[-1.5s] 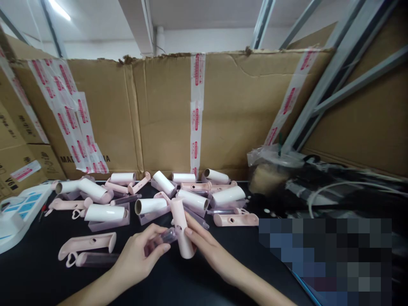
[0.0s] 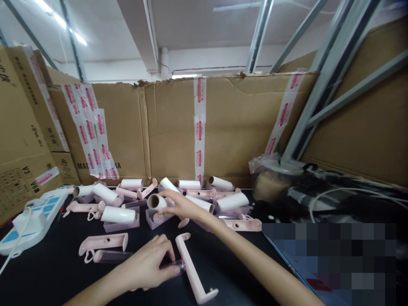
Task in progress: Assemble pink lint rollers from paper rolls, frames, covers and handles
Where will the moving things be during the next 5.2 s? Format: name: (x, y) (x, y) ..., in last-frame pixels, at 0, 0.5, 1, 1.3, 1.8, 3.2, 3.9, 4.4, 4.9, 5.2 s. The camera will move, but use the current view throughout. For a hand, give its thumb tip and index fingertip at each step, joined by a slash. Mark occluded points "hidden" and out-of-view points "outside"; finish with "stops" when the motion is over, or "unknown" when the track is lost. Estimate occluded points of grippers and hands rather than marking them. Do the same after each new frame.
white paper roll: (161, 201) (152, 207) (157, 213) (159, 217) (161, 220) (145, 202) (142, 200) (161, 219) stops
translucent purple cover: (159, 219) (159, 219) (159, 219) (159, 219) (159, 219) (159, 219) (165, 227) (170, 234) stops
round pink end cap: hidden hidden hidden hidden hidden (165, 227) (168, 206) (178, 222) (177, 224) (176, 224)
round pink end cap: hidden hidden hidden (167, 203) (170, 206) (125, 194) hidden hidden hidden hidden
left hand: (178, 267)/(174, 258) (153, 206)/(148, 195) (160, 209)/(155, 200) (161, 213)/(158, 205) (163, 217)/(161, 204) (147, 202)/(131, 186) (139, 196)/(135, 190) (155, 210)/(156, 201) (154, 209)/(156, 201) (156, 210)/(161, 204)
right hand: (160, 212)/(157, 196) (163, 198)/(161, 202) (165, 214)/(165, 208) (172, 214)/(171, 212) (170, 215)/(173, 214) (167, 211)/(170, 212) (168, 204)/(172, 204) (181, 216)/(175, 210) (183, 223)/(173, 209) (181, 221)/(177, 212)

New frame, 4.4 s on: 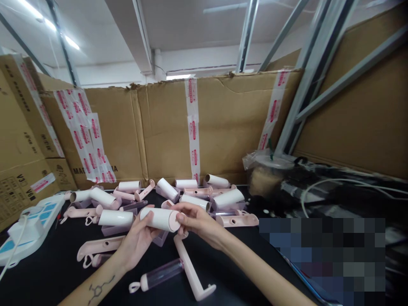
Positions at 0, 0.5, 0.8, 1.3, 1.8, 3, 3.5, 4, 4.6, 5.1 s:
pink roller frame: (189, 269) (189, 269) (189, 269) (189, 269) (189, 269) (189, 239) (186, 235) (181, 242) (176, 252) (179, 259)
clear handle with heart loop: (159, 275) (159, 275) (159, 275) (159, 275) (159, 275) (173, 250) (174, 247) (172, 265) (172, 271) (178, 273)
white paper roll: (158, 219) (154, 217) (156, 217) (160, 219) (194, 217) (202, 225) (200, 224) (180, 223) (175, 235) (176, 242)
round pink end cap: (174, 221) (172, 223) (171, 223) (178, 219) hidden hidden hidden hidden (196, 241) (198, 246)
round pink end cap: hidden hidden hidden (142, 218) (173, 214) (180, 214) (180, 213) hidden hidden hidden
left hand: (152, 211)/(153, 202) (150, 210)/(153, 202) (152, 211)/(158, 205) (153, 213)/(154, 206) (185, 243)/(164, 201) (176, 247)/(173, 246) (177, 249)/(173, 248) (166, 217)/(162, 202) (167, 221)/(166, 226) (169, 228)/(167, 231)
right hand: (176, 215)/(171, 209) (179, 222)/(168, 209) (177, 220)/(172, 212) (179, 215)/(174, 200) (205, 215)/(199, 206) (209, 216)/(209, 226) (209, 217)/(207, 227) (191, 217)/(194, 220) (192, 229)/(201, 236) (193, 234)/(208, 236)

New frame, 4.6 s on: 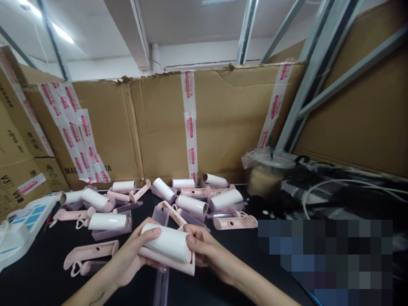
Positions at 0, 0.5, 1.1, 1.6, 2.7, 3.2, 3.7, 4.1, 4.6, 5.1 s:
pink roller frame: (168, 262) (171, 270) (172, 275) (164, 247) (201, 216) (182, 256) (184, 262) (185, 266) (141, 194) (155, 200)
clear handle with heart loop: (161, 287) (167, 291) (168, 294) (162, 282) (234, 200) (198, 233) (194, 239) (192, 244) (128, 178) (157, 184)
white paper roll: (167, 242) (169, 250) (168, 254) (161, 230) (190, 228) (187, 271) (190, 277) (192, 281) (146, 203) (156, 209)
translucent purple cover: (159, 216) (159, 216) (159, 216) (159, 216) (165, 258) (188, 283) (191, 289) (191, 289) (147, 209) (156, 213)
pink roller frame: (174, 215) (174, 215) (174, 215) (174, 215) (174, 215) (174, 215) (174, 215) (174, 215) (173, 223) (192, 244)
round pink end cap: (189, 249) (192, 256) (192, 261) hidden hidden hidden hidden hidden hidden hidden
left hand: (159, 227)/(159, 231) (161, 234)/(159, 236) (161, 238)/(159, 240) (156, 227)/(151, 221) (148, 269)/(156, 223) (167, 285)/(168, 227) (169, 288)/(173, 232) (178, 294)/(183, 254) (138, 209)/(135, 190) (151, 203)/(151, 195)
right hand: (186, 236)/(196, 242) (187, 242)/(204, 243) (188, 249)/(208, 248) (182, 259)/(181, 210) (202, 216)/(200, 207) (190, 261)/(184, 249) unknown

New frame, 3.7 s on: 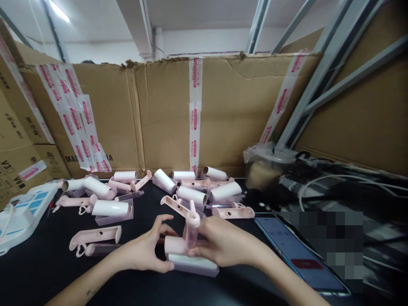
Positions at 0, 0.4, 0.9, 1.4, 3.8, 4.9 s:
pink roller frame: (187, 246) (188, 251) (145, 184) (158, 191) (166, 185) (166, 185)
clear handle with heart loop: (199, 225) (196, 228) (134, 167) (159, 174) (160, 170) (160, 170)
white paper roll: (191, 261) (194, 267) (150, 195) (159, 200) (168, 191) (168, 191)
translucent purple cover: (193, 269) (193, 269) (150, 198) (158, 202) (159, 196) (159, 196)
pink roller frame: (177, 207) (177, 207) (178, 210) (195, 229) hidden (183, 245)
clear handle with heart loop: hidden hidden hidden (191, 209) (205, 243) (165, 254)
left hand: (172, 268)/(176, 219) (180, 273)/(185, 239) (141, 197)/(139, 180) (154, 192)/(154, 185) unknown

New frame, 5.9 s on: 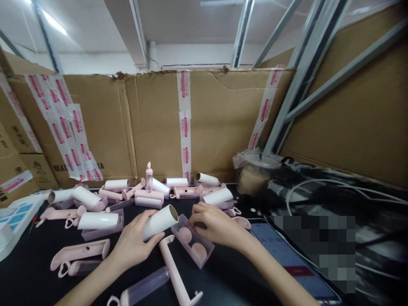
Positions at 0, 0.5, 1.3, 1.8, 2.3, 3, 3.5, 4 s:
white paper roll: (159, 222) (161, 225) (165, 229) (169, 235) (148, 215) (152, 216) (155, 218) (187, 205)
round pink end cap: (185, 235) (186, 234) (180, 219) (185, 234) (145, 190) (135, 220) (137, 224) (164, 199)
round pink end cap: (199, 251) (199, 251) (199, 251) (197, 248) (196, 246) (172, 212) (174, 212) hidden
left hand: (160, 231)/(159, 214) (161, 234)/(160, 217) (165, 239)/(165, 221) (160, 242)/(170, 222) (148, 215)/(145, 195) (143, 210)/(156, 206) (146, 212)/(159, 205) (167, 289)/(169, 225)
right hand: (194, 231)/(192, 231) (191, 241)/(187, 237) (181, 211)/(182, 217) (189, 238)/(178, 226) (196, 246)/(192, 240) (177, 228)/(169, 209) (177, 234)/(171, 207) (192, 216)/(189, 195)

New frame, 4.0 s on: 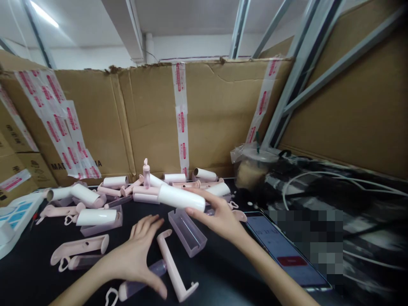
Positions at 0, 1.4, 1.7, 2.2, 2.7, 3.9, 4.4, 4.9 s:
pink roller frame: (171, 267) (161, 234) (163, 238) (159, 246) (167, 254) (158, 234) (177, 217) (168, 233)
clear handle with heart loop: (142, 280) (138, 268) (139, 272) (151, 271) (164, 271) (168, 273) (193, 199) (180, 213)
white paper roll: (182, 200) (172, 218) (173, 217) (162, 230) (165, 237) (167, 218) (177, 230) (176, 246)
translucent purple cover: (187, 232) (187, 232) (187, 232) (187, 232) (187, 232) (187, 232) (187, 232) (170, 258)
left hand: (163, 281)/(165, 220) (166, 239)/(145, 201) (169, 247)/(148, 203) (154, 217)/(155, 210) (157, 223)/(158, 221) (145, 207)/(165, 210) (165, 243)/(158, 209) (169, 262)/(168, 228)
right hand: (187, 211)/(184, 190) (179, 214)/(174, 212) (178, 216)/(173, 206) (169, 254)/(165, 216) (179, 234)/(196, 238) (175, 247)/(163, 241) (181, 212)/(180, 213) (177, 229)/(179, 231)

